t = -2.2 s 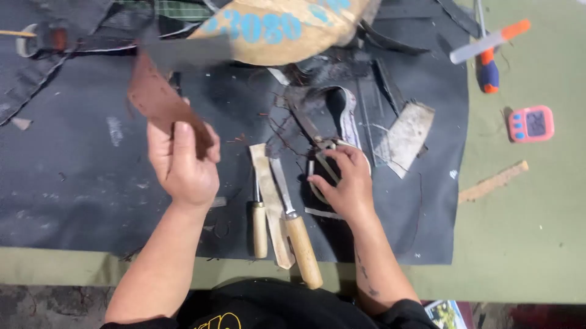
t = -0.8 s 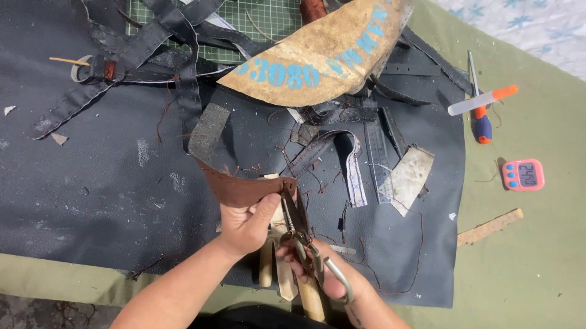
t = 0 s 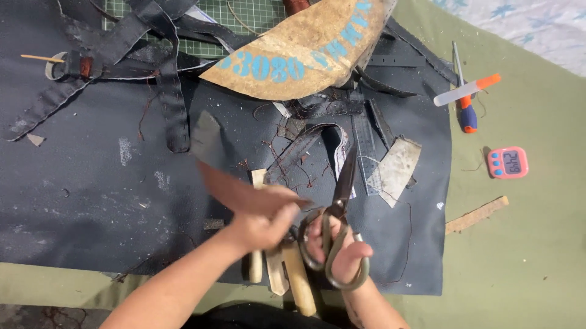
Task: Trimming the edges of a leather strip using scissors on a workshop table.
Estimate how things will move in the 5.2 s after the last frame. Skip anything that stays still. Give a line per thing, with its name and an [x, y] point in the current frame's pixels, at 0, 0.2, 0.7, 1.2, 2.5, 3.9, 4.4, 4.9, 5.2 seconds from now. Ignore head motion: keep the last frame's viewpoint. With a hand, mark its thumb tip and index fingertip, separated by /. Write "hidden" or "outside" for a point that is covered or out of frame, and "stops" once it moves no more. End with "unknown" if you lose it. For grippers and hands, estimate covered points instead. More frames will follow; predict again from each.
brown leather strip: [223, 186] [229, 159] [249, 180] [211, 172] [218, 180] [225, 183] [224, 181] [223, 183] [227, 185]
large metal scissors: [337, 215] [343, 201] [337, 202] [305, 229] [312, 231] [296, 233] [296, 237] [295, 234] [313, 226]
left hand: [299, 207]/[302, 218] [293, 196]/[293, 193] [284, 184]/[299, 187] [240, 166]/[266, 157] [267, 173]/[274, 157] [263, 191]/[284, 168] [256, 184]/[282, 177] [259, 187]/[275, 161] [265, 190]/[286, 170]
right hand: [364, 250]/[313, 239] [315, 220]/[316, 208] [310, 212]/[321, 207] [313, 235]/[289, 240] [308, 234]/[293, 243] [325, 254]/[283, 251] [336, 271]/[281, 254] [339, 267]/[283, 255] [318, 238]/[293, 246]

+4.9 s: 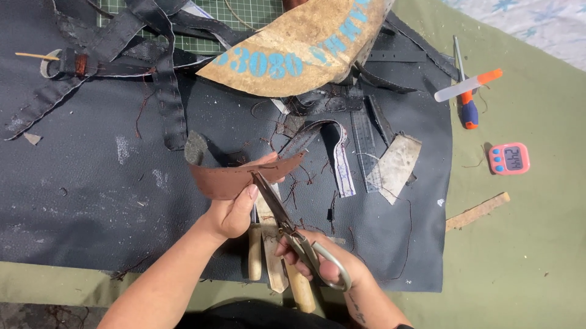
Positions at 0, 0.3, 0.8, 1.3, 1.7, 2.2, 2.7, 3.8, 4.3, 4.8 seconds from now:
brown leather strip: [220, 182] [224, 184] [256, 176] [258, 178] [241, 170] [214, 168] [205, 182] [218, 176] [246, 193] [248, 197]
large metal scissors: [293, 234] [311, 225] [337, 218] [337, 219] [342, 212] [307, 224] [301, 227] [371, 200] [331, 209] [339, 209]
left hand: [256, 186]/[272, 160] [262, 189]/[283, 169] [301, 206]/[285, 226] [307, 211]/[285, 227] [270, 175]/[286, 182] [240, 160]/[236, 156] [233, 174]/[243, 158] [261, 166]/[260, 149] [292, 189]/[297, 175] [296, 194]/[302, 182]
right hand: [337, 267]/[281, 255] [316, 237]/[291, 245] [305, 213]/[319, 205] [311, 210]/[322, 204] [312, 212]/[322, 203] [338, 270]/[284, 237] [341, 266]/[284, 245] [379, 236]/[332, 206] [308, 205]/[326, 199] [318, 201]/[328, 202]

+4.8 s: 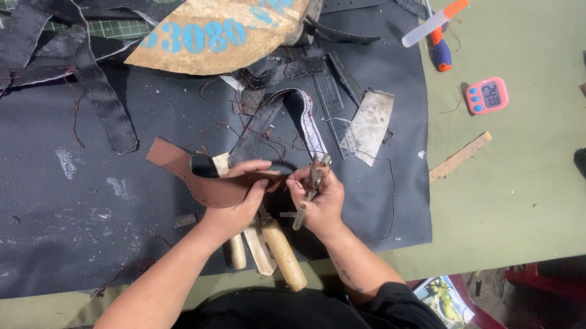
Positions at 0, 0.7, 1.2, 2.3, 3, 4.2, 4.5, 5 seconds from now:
brown leather strip: [212, 189] [175, 184] [158, 198] [217, 195] [197, 170] [207, 138] [204, 136] [196, 141]
large metal scissors: [313, 183] [288, 211] [270, 220] [302, 187] [334, 164] [282, 205] [271, 206] [267, 211]
left hand: [263, 177]/[268, 163] [220, 163]/[213, 145] [204, 173]/[197, 152] [271, 185]/[278, 163] [230, 160]/[233, 138] [214, 158]/[213, 173] [213, 161]/[211, 144] [202, 168]/[214, 154]
right hand: [290, 179]/[300, 178] [308, 250]/[269, 219] [282, 240]/[258, 242] [277, 190]/[290, 174] [304, 169]/[313, 159] [316, 238]/[263, 220] [312, 240]/[256, 225] [308, 242]/[257, 232]

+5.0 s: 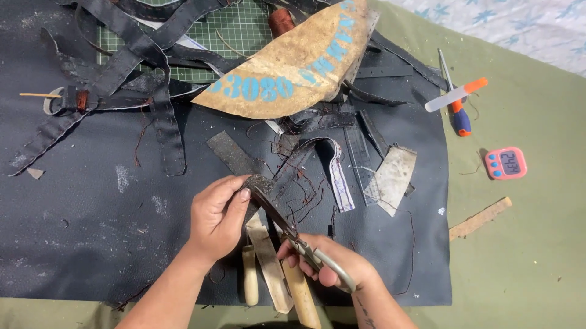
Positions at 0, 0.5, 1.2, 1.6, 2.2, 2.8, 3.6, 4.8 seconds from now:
brown leather strip: [244, 167] [237, 178] [240, 177] [239, 174] [241, 179] [241, 180] [234, 183] [246, 202]
large metal scissors: [296, 239] [298, 244] [297, 249] [297, 250] [291, 257] [305, 246] [293, 250] [355, 218]
left hand: [246, 191]/[257, 180] [253, 195]/[243, 214] [257, 198]/[245, 217] [266, 193]/[260, 205] [265, 203]/[261, 211] [245, 184]/[252, 191] [259, 197]/[266, 190] [301, 226]/[313, 222]
right hand: [336, 272]/[280, 260] [322, 272]/[289, 266] [338, 285]/[284, 273] [320, 272]/[286, 273] [321, 282]/[281, 281] [339, 279]/[285, 269] [331, 289]/[282, 276] [316, 230]/[328, 212]

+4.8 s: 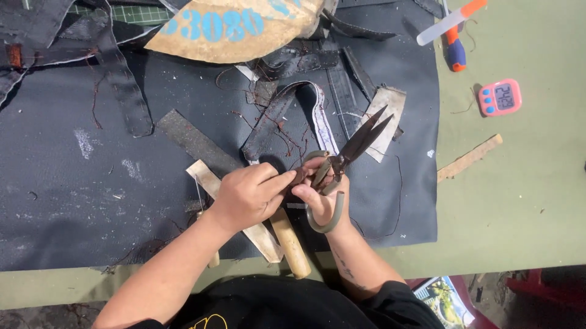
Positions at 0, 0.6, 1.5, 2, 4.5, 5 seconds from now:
brown leather strip: [218, 160] [215, 158] [204, 138] [190, 140] [224, 156] [223, 157]
large metal scissors: [336, 167] [337, 167] [350, 159] [294, 149] [292, 155] [292, 155]
left hand: [279, 180]/[291, 175] [288, 181]/[293, 178] [215, 129]/[227, 137] [243, 141]/[246, 142] unknown
right hand: [295, 183]/[308, 164] [302, 175]/[305, 166] [320, 174]/[319, 167] [299, 171]/[311, 155] [273, 176]/[279, 167] [302, 189]/[309, 188]

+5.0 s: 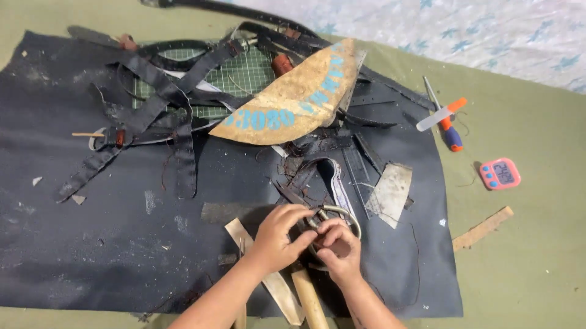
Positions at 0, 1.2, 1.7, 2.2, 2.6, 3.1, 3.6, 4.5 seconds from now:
brown leather strip: [256, 215] [283, 213] [289, 205] [287, 202] [273, 199] [260, 188] [256, 188] [252, 196]
large metal scissors: [313, 210] [313, 210] [313, 210] [313, 210] [313, 210] [311, 218] [323, 230] [307, 266]
left hand: [314, 232]/[312, 214] [250, 198]/[248, 193] [227, 181]/[222, 177] [211, 176]/[213, 166] [312, 253]/[307, 240] [263, 201]/[266, 202] [256, 199]/[259, 199] [252, 205]/[250, 213]
right hand: [321, 247]/[327, 247] [345, 231]/[350, 226] [359, 222]/[365, 221] [357, 217]/[361, 215] [324, 235]/[325, 233] [314, 237]/[325, 217] [322, 244]/[328, 222] [332, 304]/[291, 270]

